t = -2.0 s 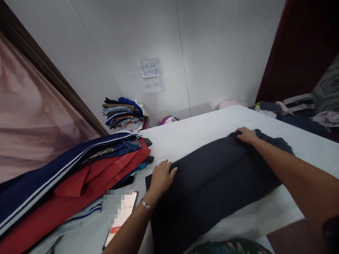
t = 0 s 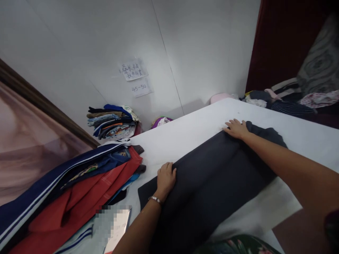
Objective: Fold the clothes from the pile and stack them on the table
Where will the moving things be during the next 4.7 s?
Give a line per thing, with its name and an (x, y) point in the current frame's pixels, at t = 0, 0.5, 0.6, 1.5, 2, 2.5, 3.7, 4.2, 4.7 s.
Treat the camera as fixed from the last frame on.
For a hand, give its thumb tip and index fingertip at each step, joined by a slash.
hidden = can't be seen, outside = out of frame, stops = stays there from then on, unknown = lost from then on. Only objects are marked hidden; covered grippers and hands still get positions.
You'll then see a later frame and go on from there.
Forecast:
dark navy jacket: (212, 183) (210, 188) (209, 186) (220, 202) (220, 202) (220, 202) (220, 202) (220, 202) (213, 206)
left hand: (174, 169)/(173, 164) (173, 167)/(172, 160) (178, 171)/(176, 162) (187, 179)/(184, 167) (204, 223)/(200, 197) (199, 216)/(203, 201) (207, 224)/(206, 204) (195, 242)/(190, 219) (156, 232)/(152, 235)
right hand: (224, 130)/(224, 126) (225, 133)/(224, 128) (226, 134)/(225, 129) (252, 150)/(246, 141) (279, 170)/(259, 158) (275, 165)/(257, 155) (231, 161)/(227, 150) (208, 190)/(201, 175) (199, 202)/(190, 184)

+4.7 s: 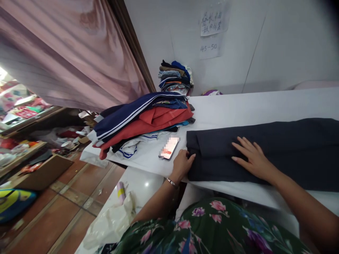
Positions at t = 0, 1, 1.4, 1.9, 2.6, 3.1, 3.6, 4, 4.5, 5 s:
dark navy jacket: (268, 152) (257, 153) (260, 152) (259, 153) (260, 149) (238, 154) (239, 155) (239, 154) (240, 153) (242, 152)
left hand: (194, 155)/(190, 156) (192, 143)/(194, 147) (193, 149)/(190, 146) (189, 145)/(188, 149) (209, 152)/(208, 144) (207, 151)/(207, 143) (205, 150)/(207, 143) (206, 150)/(209, 143) (209, 156)/(213, 153) (209, 156)/(214, 153)
right hand: (235, 157)/(231, 144) (217, 162)/(213, 150) (212, 165)/(209, 153) (212, 165)/(209, 153) (241, 150)/(235, 143) outside (333, 140)/outside outside outside outside

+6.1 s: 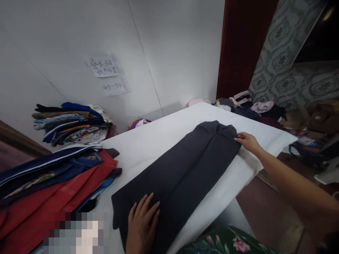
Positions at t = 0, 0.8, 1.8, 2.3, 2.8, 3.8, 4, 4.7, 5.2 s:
dark navy jacket: (179, 179) (181, 177) (181, 177) (183, 172) (188, 173) (191, 172) (190, 173) (190, 178) (190, 178)
left hand: (155, 211)/(159, 202) (155, 212)/(159, 203) (153, 215)/(157, 208) (153, 215)/(155, 213) (148, 209)/(149, 207) (135, 192)/(133, 188) (144, 187)/(139, 177) (157, 189)/(152, 179) (158, 188)/(153, 179)
right hand: (233, 139)/(235, 137) (224, 140)/(225, 134) (206, 134)/(208, 129) (199, 125)/(200, 121) (202, 132)/(203, 132) (201, 132)/(201, 132) (201, 132)/(201, 132) (204, 134)/(205, 129) (202, 147)/(200, 142)

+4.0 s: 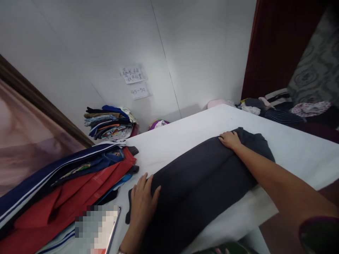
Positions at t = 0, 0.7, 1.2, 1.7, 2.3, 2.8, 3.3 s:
dark navy jacket: (201, 185) (201, 192) (201, 192) (201, 192) (201, 192) (199, 194) (196, 196)
left hand: (156, 188)/(153, 177) (168, 192)/(165, 181) (169, 192)/(166, 181) (169, 192)/(167, 185) (138, 216)/(130, 210) unknown
right hand: (219, 138)/(219, 138) (223, 141)/(224, 135) (220, 156)/(217, 149) (213, 164)/(210, 154) (215, 166)/(213, 155) (185, 201)/(179, 185) (183, 202)/(177, 186)

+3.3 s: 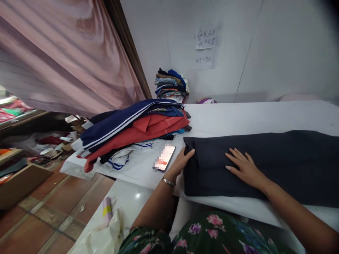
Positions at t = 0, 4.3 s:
dark navy jacket: (262, 165) (306, 163)
left hand: (194, 150)/(193, 146) (274, 140)/(265, 134)
right hand: (226, 167)/(223, 154) outside

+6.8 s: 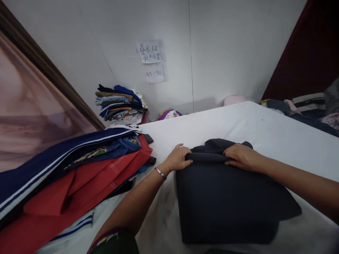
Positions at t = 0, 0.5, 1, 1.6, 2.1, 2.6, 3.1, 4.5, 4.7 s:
left hand: (192, 162)/(193, 158) (199, 156)/(196, 156) (212, 146)/(212, 142) (222, 153)/(222, 154) (232, 152)/(219, 159) (206, 148)/(200, 151) (198, 149)/(192, 153) (212, 163)/(207, 152) (212, 162)/(207, 152)
right hand: (225, 161)/(227, 161) (220, 152)/(221, 151) (227, 163)/(230, 168) (229, 162)/(232, 164) (231, 155)/(230, 156) (222, 146)/(221, 146) (218, 146)/(220, 145) (213, 146)/(219, 148) (213, 146)/(218, 147)

